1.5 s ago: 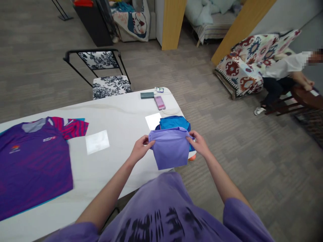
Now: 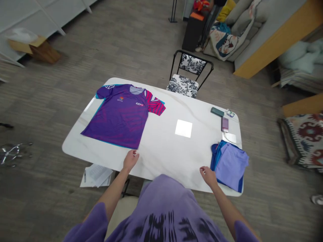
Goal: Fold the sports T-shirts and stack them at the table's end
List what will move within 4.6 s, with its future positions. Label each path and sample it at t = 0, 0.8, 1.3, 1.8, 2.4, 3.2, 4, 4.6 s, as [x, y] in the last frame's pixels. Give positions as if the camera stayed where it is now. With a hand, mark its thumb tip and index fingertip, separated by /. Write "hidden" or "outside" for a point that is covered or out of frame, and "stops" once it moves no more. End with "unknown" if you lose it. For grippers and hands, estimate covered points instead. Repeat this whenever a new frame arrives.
purple jersey with pink striped sleeve: [124, 118] [119, 114] [122, 114] [151, 124] [186, 137] [182, 137] [183, 130] [183, 132]
left hand: [139, 154]/[137, 151] [131, 142]/[132, 143] [134, 142]/[135, 143] [169, 158]/[170, 158] [210, 166]/[211, 164] [180, 113]/[177, 108] [176, 137]/[176, 129] [177, 142]/[175, 133]
right hand: [201, 169]/[199, 169] [158, 106]/[160, 104] [165, 105]/[165, 105] [191, 115]/[190, 114] [217, 125]/[217, 123] [197, 118]/[200, 114] [192, 140]/[195, 134] [192, 143]/[195, 137]

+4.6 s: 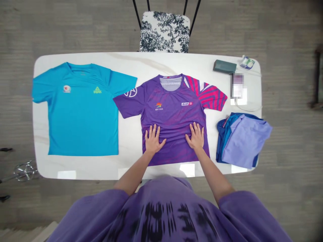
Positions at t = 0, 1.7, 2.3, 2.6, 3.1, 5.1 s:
purple jersey with pink striped sleeve: [173, 121] [167, 137] [167, 128] [167, 129] [170, 130] [190, 132]
left hand: [166, 139]/[160, 126] [95, 111]/[97, 108] [109, 103]/[108, 102] [107, 103]/[105, 102] unknown
right hand: [187, 135]/[190, 124] [144, 185]/[144, 185] [137, 173]/[141, 171] [138, 175]/[139, 173] [143, 179]/[142, 178] [220, 163]/[218, 162]

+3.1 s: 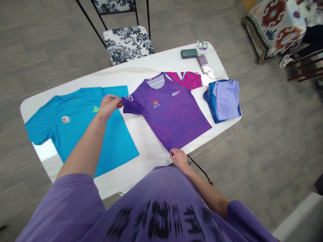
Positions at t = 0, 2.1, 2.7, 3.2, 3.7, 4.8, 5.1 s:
purple jersey with pink striped sleeve: [173, 112] [188, 108] [178, 109] [174, 112] [178, 111] [175, 113] [175, 114]
right hand: [172, 154]/[171, 154] [218, 120]/[216, 121] [197, 137]/[196, 138] [197, 134]/[194, 129] [208, 133]/[204, 133] [206, 137]/[201, 137] [206, 138]/[203, 139]

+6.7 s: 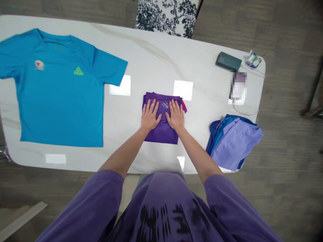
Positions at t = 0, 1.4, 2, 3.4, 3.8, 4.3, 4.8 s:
purple jersey with pink striped sleeve: [163, 120] [162, 118] [164, 128] [236, 145] [234, 142] stops
turquoise sports T-shirt: [61, 91] [61, 91] [61, 91] [61, 91] [61, 91] [61, 91] [65, 102]
left hand: [162, 115]/[159, 102] [148, 99]/[148, 97] [139, 128]/[141, 125] [250, 157]/[257, 144] [204, 164]/[204, 157] [89, 157]/[88, 155] [80, 151]/[84, 148]
right hand: [166, 113]/[170, 102] [181, 105]/[181, 101] [194, 132]/[190, 127] [260, 153]/[263, 143] [249, 180]/[261, 168] [163, 176]/[161, 175] [88, 91]/[92, 81]

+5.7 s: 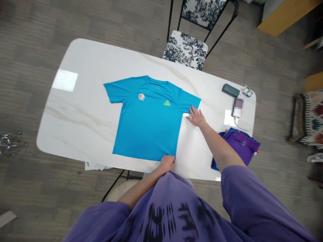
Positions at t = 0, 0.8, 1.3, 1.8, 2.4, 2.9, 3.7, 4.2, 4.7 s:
turquoise sports T-shirt: [150, 120] [175, 129] [176, 128] [175, 128] [176, 127] [183, 129] [180, 131] stops
left hand: [174, 161]/[174, 163] [173, 128]/[170, 120] [145, 105]/[144, 95] [133, 98]/[131, 93] [138, 96]/[137, 93] [195, 95]/[192, 95] [198, 123]/[198, 114] [229, 123]/[226, 119] [232, 117]/[226, 114]
right hand: [187, 116]/[190, 108] [189, 151]/[195, 140] [148, 160]/[155, 148] [138, 162]/[141, 159] [143, 165]/[142, 164] [175, 170]/[176, 168] [177, 166]/[186, 161] [211, 170]/[210, 169] [208, 172]/[206, 172]

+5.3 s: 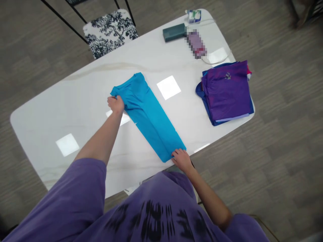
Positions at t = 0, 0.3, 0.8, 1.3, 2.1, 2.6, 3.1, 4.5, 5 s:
turquoise sports T-shirt: [150, 118] [147, 123] [148, 120] [147, 131] [149, 129] [153, 148] [126, 145] [144, 119] [143, 134]
left hand: [124, 92]/[122, 93] [151, 103]/[146, 91] [156, 103]/[148, 91] [156, 169]/[158, 164] [162, 173]/[165, 170] [164, 193]/[167, 189] [115, 168]/[117, 163] [122, 109]/[120, 109] [120, 135]/[116, 134]
right hand: [172, 157]/[171, 156] [163, 142]/[162, 132] [164, 140]/[163, 129] [179, 164]/[177, 156] [186, 158]/[182, 156] [192, 178]/[188, 175] [156, 141]/[154, 139] [147, 96]/[148, 93] [161, 117]/[161, 114]

